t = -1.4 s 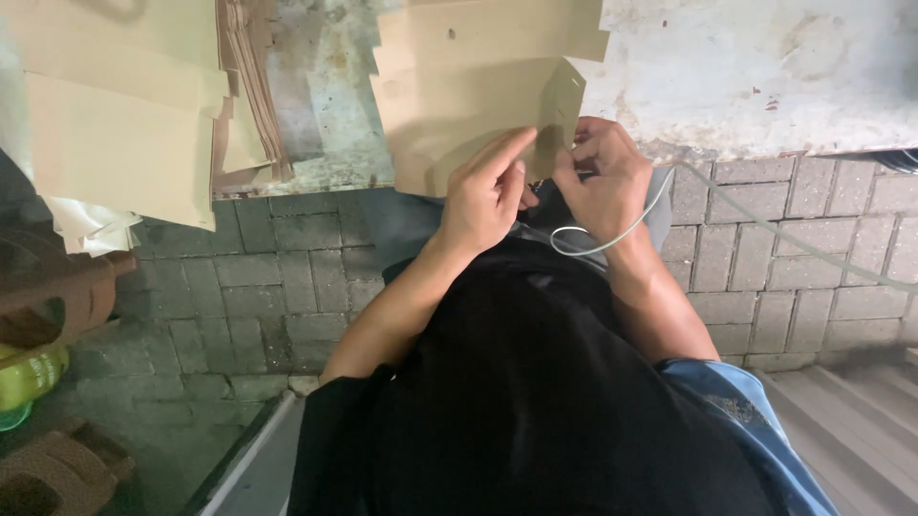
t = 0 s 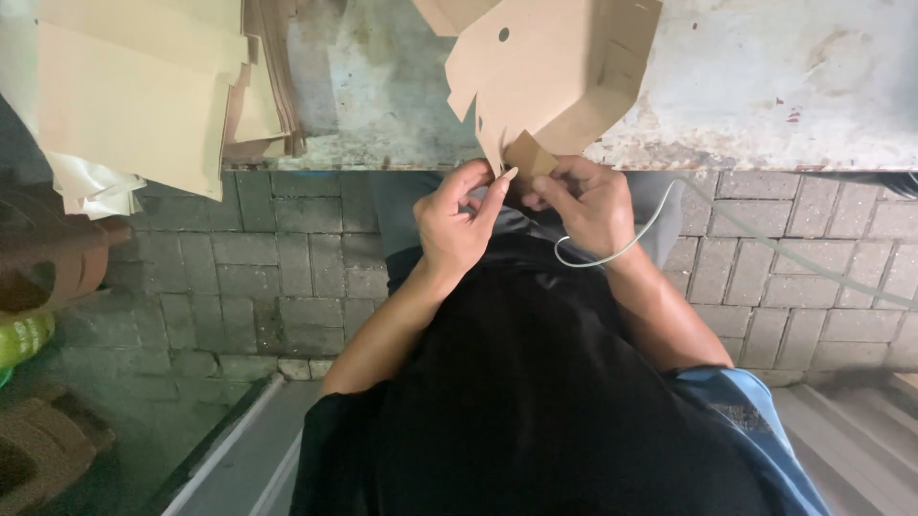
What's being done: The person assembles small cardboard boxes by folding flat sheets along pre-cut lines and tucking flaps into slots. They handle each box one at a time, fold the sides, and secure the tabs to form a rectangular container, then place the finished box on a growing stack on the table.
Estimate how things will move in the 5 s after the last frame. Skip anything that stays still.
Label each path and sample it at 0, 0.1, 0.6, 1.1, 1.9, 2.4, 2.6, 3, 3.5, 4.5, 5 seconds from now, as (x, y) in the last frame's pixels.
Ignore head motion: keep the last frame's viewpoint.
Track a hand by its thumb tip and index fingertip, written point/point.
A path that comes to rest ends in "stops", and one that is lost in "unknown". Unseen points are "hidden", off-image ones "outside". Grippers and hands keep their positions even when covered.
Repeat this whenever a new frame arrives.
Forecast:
brown cardboard box: (548, 75) (562, 78) (569, 76) (548, 73) (535, 75) (518, 71) (534, 68) (545, 41) (537, 50) (537, 51) (546, 40)
left hand: (507, 175)/(497, 166) (511, 175)/(503, 165) (520, 175)/(514, 171) (526, 168)/(518, 163) (467, 163)/(457, 146) (617, 9)/(598, 19) (594, 14)/(602, 31) (599, 62)/(599, 69) (598, 89)/(599, 85) (590, 101)/(608, 82) (490, 83)/(464, 81)
right hand: (536, 180)/(541, 183) (529, 182)/(533, 179) (524, 181)/(528, 161) (534, 170)/(520, 160) (595, 105)/(644, 28) (598, 110)/(611, 60) (612, 104)/(627, 62) (625, 73)/(626, 98) (612, 83)/(618, 105) (608, 92)/(617, 98) (642, 66)/(639, 40)

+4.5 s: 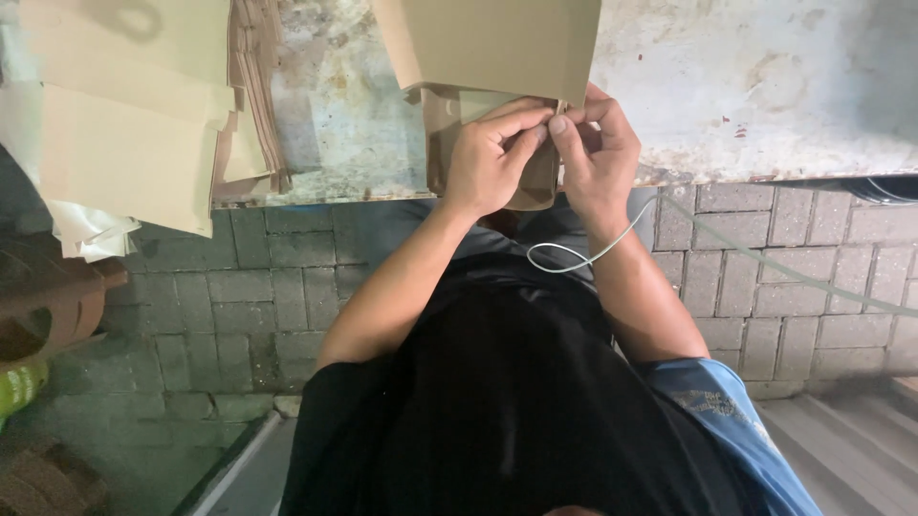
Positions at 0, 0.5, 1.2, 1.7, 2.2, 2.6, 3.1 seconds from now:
brown cardboard box: (492, 86) (502, 76) (619, 92) (633, 124) (625, 129) (627, 123) (620, 139)
left hand: (544, 128)/(559, 110) (455, 116)/(432, 116) (505, 164)/(511, 188) (523, 176)/(524, 194) (478, 162)/(503, 144) (490, 132)/(491, 143) (520, 136)/(519, 143)
right hand: (559, 118)/(568, 123) (588, 94)/(584, 72) (567, 98)/(583, 93) (595, 145)/(601, 141) (578, 139)/(576, 132) (573, 140)/(563, 147) (541, 140)/(545, 148)

